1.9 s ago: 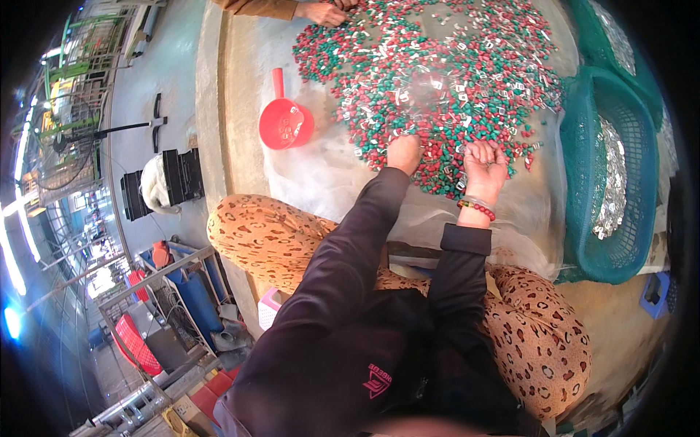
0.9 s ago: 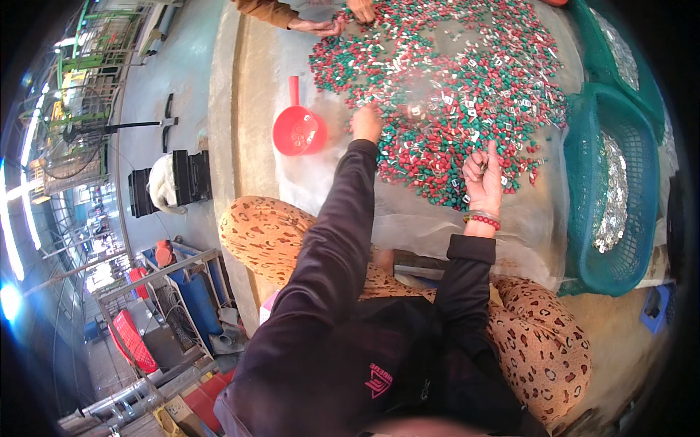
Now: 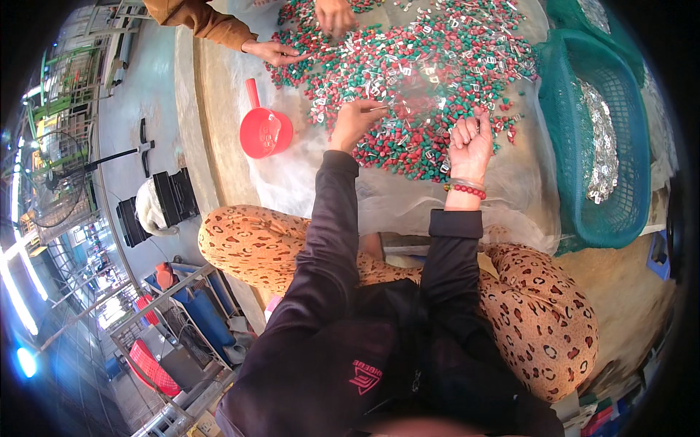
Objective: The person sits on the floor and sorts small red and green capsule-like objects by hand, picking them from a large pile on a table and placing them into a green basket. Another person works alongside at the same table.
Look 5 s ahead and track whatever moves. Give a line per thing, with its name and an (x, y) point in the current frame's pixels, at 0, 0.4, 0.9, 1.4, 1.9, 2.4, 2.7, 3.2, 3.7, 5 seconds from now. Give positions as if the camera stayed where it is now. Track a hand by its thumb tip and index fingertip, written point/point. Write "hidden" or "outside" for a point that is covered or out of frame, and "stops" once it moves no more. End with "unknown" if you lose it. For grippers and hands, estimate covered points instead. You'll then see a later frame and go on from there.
handful of small silver metal buckles: (470, 135) (472, 135) (472, 136) (475, 136) (467, 134) (460, 133) (455, 132) (468, 114) (480, 123) (482, 125)
left hand: (385, 113)/(385, 108) (394, 113)/(396, 119) (407, 120)/(397, 123) (400, 102)/(401, 105) (408, 103)/(405, 108) (404, 108)/(397, 110) (412, 128)/(399, 125) (349, 99)/(353, 99) (380, 126)/(376, 128) (387, 104)/(379, 108)
right hand: (486, 113)/(476, 108) (489, 118)/(480, 116) (487, 118)/(479, 115) (487, 119)/(480, 116) (458, 128)/(457, 130) (453, 131)/(452, 133) (468, 117)/(466, 116) (478, 97)/(469, 89) (488, 99)/(483, 116) (492, 101)/(485, 116)

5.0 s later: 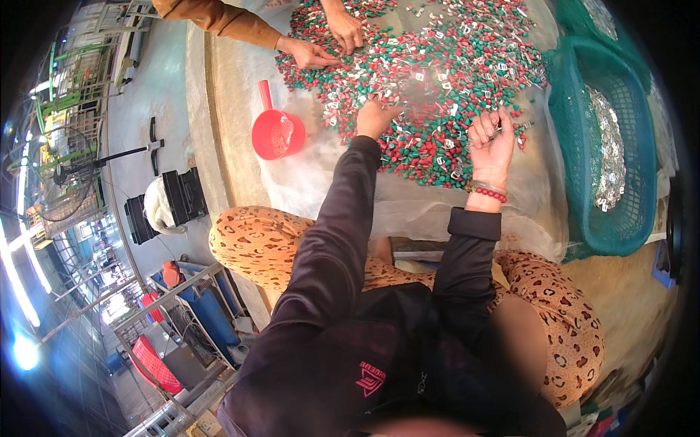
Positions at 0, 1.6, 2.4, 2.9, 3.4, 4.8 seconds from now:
handful of small silver metal buckles: (493, 132) (443, 132) (483, 138) stops
left hand: (400, 109)/(391, 113) (393, 92)/(391, 96) (415, 120)/(416, 110) (373, 126)/(369, 122) (360, 111)/(358, 113) (372, 119)/(367, 114)
right hand: (504, 108)/(497, 123) (459, 114)/(445, 108) (495, 116)/(486, 116) (486, 106)/(482, 129) (497, 114)/(490, 133) (492, 112)/(487, 129)

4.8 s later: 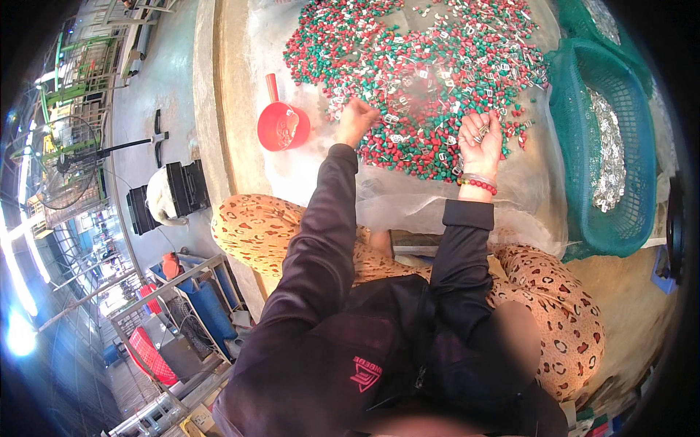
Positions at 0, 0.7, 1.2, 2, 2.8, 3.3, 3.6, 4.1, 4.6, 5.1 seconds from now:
handful of small silver metal buckles: (480, 133) (470, 137) (458, 124) (497, 140) (496, 138) (494, 137) (495, 139) (495, 141) (500, 140) (501, 137)
left hand: (376, 114)/(371, 110) (414, 145)/(409, 142) (414, 89)/(413, 83) (410, 133)/(414, 131) (409, 115)/(407, 115) (390, 118)/(388, 118) (405, 125)/(405, 120) (404, 130)/(398, 130) (396, 117)/(391, 115) (411, 122)/(408, 120)
right hand: (493, 110)/(488, 126) (489, 119)/(481, 127) (473, 109)/(462, 106) (520, 116)/(507, 130) (514, 116)/(505, 132) (512, 114)/(505, 130) (513, 117)/(505, 132) (513, 119)/(505, 134) (517, 118)/(509, 133) (519, 118)/(509, 133)

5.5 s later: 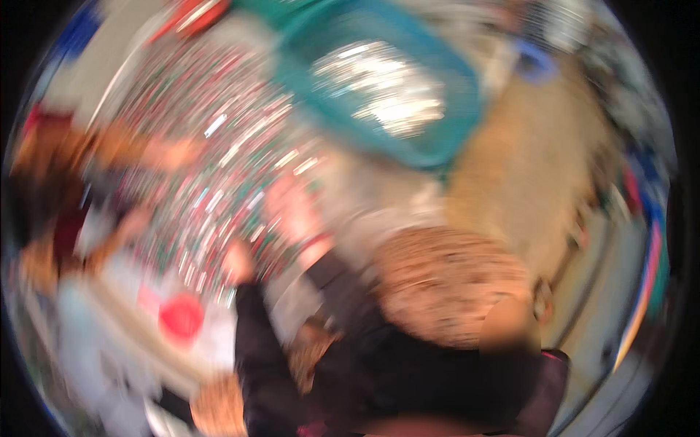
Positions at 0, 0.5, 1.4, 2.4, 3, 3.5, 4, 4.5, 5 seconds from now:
handful of small silver metal buckles: (293, 191) (288, 192) (298, 193) (306, 187) (304, 189) (310, 183) (276, 197) (295, 184) (303, 174)
left hand: (243, 247)/(239, 245) (211, 230)/(217, 224) (236, 246)/(243, 250) (239, 220)/(245, 227) (235, 224)/(243, 220) (272, 221)/(272, 220) (229, 212)/(235, 215) (255, 206)/(250, 205) (264, 215)/(256, 216)
right hand: (294, 172)/(285, 181) (296, 164)/(294, 182) (296, 164)/(300, 182) (304, 157)/(306, 176) (302, 160)/(305, 178) (303, 153)/(311, 170) (277, 174)/(265, 181) (289, 164)/(283, 172) (305, 145)/(296, 161)

